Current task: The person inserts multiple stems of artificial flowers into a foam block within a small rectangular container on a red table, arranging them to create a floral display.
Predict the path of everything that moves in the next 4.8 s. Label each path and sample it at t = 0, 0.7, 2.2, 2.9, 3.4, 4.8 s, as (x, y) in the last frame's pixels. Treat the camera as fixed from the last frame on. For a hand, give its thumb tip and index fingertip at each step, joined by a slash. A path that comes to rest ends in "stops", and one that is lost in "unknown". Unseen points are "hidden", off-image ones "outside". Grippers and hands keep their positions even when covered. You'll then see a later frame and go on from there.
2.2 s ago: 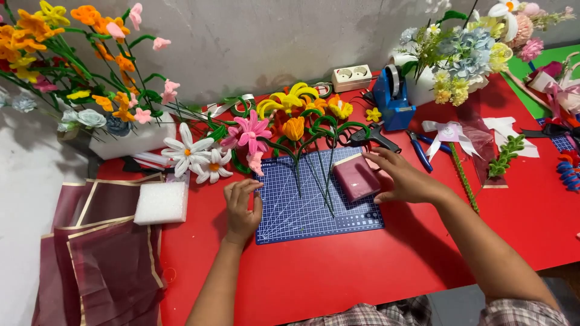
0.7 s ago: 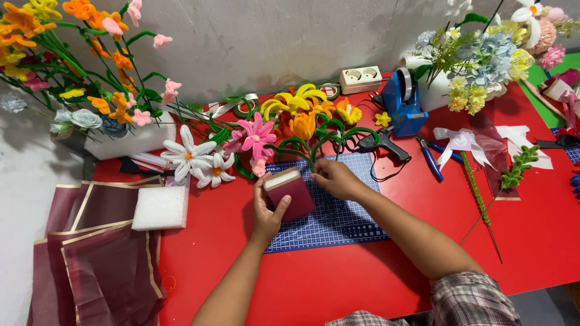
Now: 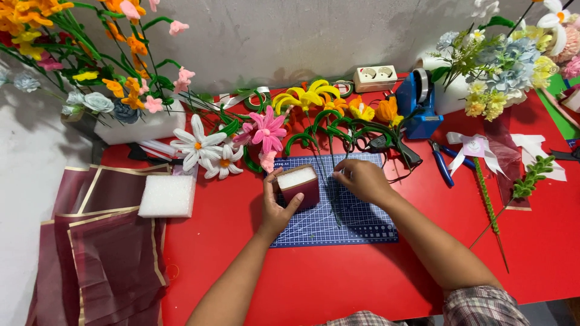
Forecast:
maroon-wrapped foam block: (299, 188) (301, 185) (318, 163) stops
large yellow lily stem: (306, 97) (320, 40) (344, 10) (326, 3) (341, 20) (349, 19)
left hand: (304, 196)/(282, 170) (306, 194)/(290, 174) (325, 172)/(311, 150) stops
right hand: (335, 175)/(337, 172) (343, 149)/(345, 152) (322, 119)/(318, 121) (322, 125)/(324, 132) (319, 128)/(321, 134) (321, 129)/(326, 137)

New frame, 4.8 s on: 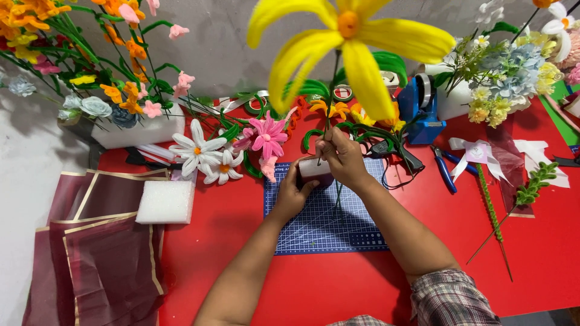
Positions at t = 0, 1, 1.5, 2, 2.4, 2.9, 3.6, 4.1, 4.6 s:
large yellow lily stem: (347, 33) (343, 48) (327, 62) (318, 59) (314, 76) (348, 90) (318, 85) (323, 89) (318, 93)
right hand: (319, 140)/(324, 148) (315, 141)/(319, 150) (312, 143)/(318, 153) (311, 146)/(317, 156) (308, 149)/(315, 156) (310, 149)/(311, 143) (309, 141)/(309, 144) (306, 144)/(309, 153) (309, 147)/(308, 150)

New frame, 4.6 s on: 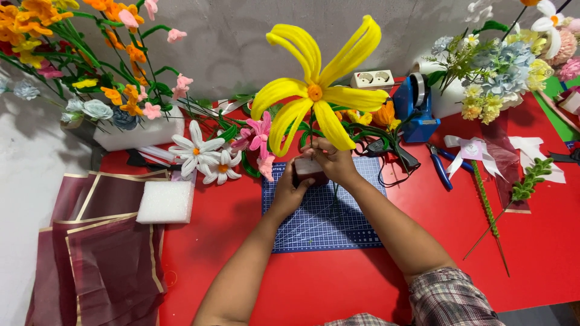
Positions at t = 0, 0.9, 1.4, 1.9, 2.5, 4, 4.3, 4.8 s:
orange daisy stem with yellow center: (321, 110) (321, 110) (350, 105) (348, 77) (432, 13) (410, 17) (409, 19) (372, 34)
right hand: (307, 147)/(306, 151) (343, 144)/(349, 144) (333, 154)/(340, 160) (341, 147)/(339, 130) (360, 116)/(365, 104) (330, 129)/(326, 129) (330, 130)/(328, 132) (321, 140)/(318, 141)

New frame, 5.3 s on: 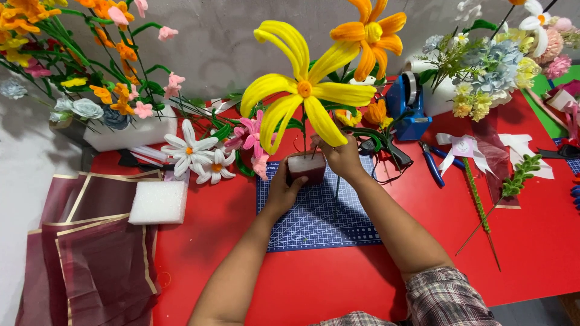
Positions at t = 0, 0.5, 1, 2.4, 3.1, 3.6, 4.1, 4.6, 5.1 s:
orange daisy stem with yellow center: (372, 35) (373, 47) (379, 41) (405, 30) stops
pink flower stem with red center: (236, 139) (236, 139) (236, 139) hidden hidden (227, 137) (175, 82) (130, 87) (224, 148)
pink flower stem with pale pink center: (254, 133) (254, 133) (254, 133) (254, 133) (254, 133) (253, 135) (192, 62) (118, 30) (225, 132)
left hand: (308, 176)/(298, 154) (308, 175)/(297, 153) (307, 174)/(295, 153) (257, 139)/(255, 129) (222, 138)/(240, 123) (218, 136)/(234, 125) (212, 88)/(197, 77) (164, 108)/(183, 99) (224, 162)/(223, 152)
right hand: (315, 138)/(316, 136) (316, 142)/(312, 136) (315, 142)/(315, 137) (310, 171)/(321, 150) (309, 172)/(317, 151) (309, 173)/(317, 151) (308, 172)/(318, 145) (310, 172)/(315, 147) (308, 170)/(320, 140)

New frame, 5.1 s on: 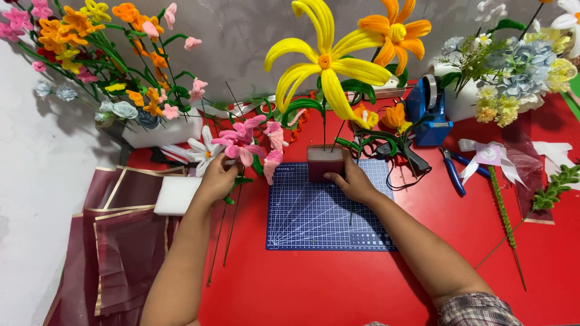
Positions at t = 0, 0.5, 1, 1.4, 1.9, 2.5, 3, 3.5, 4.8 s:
pink flower stem with red center: (243, 149) (261, 159) (284, 169) (286, 154) (179, 96) (202, 55) (219, 50) (228, 45) (239, 49)
pink flower stem with pale pink center: (243, 134) (249, 148) stops
left hand: (242, 162)/(242, 153) (251, 171)/(257, 160) (252, 228)/(250, 210) (264, 228)/(266, 228) (251, 190)/(255, 183) (295, 124)/(295, 130) (302, 121)/(301, 115) (304, 124)/(303, 124) (305, 133)/(307, 136)

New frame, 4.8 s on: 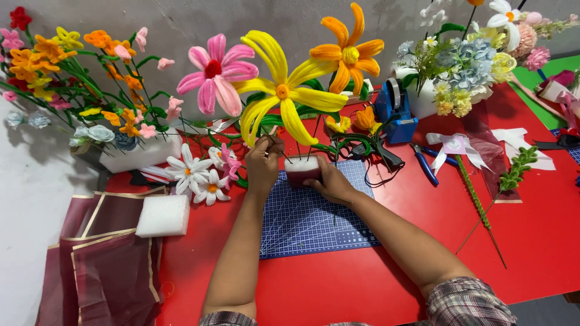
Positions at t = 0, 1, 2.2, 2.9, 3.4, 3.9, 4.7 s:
maroon-wrapped foam block: (303, 172) (302, 166) (294, 168) (246, 159) (291, 165) (301, 171) (300, 170)
large yellow lily stem: (282, 92) (282, 92) (282, 92) (100, 51) (258, 54) (275, 73) (275, 73)
orange daisy stem with yellow center: (350, 55) (350, 55) (350, 55) (324, 29) (312, 17) (337, 34) (337, 34)
pink flower stem with red center: (214, 72) (229, 67) (216, 54) (30, 77) (201, 58) (218, 75) (218, 75)
pink flower stem with pale pink center: (229, 164) (229, 164) (229, 164) (243, 107) (354, 20) outside (368, 19)
left hand: (281, 142)/(283, 145) (288, 144)/(288, 137) (296, 175)/(279, 152) (246, 164)/(216, 151) (294, 169)/(272, 150) (304, 176)/(285, 153) (303, 176)/(288, 157)
right hand: (302, 182)/(308, 158) (302, 176)/(309, 155) (295, 179)/(300, 151) (305, 165)/(299, 164) (359, 118)/(351, 115) (404, 107)/(394, 104) (324, 120)/(312, 120)

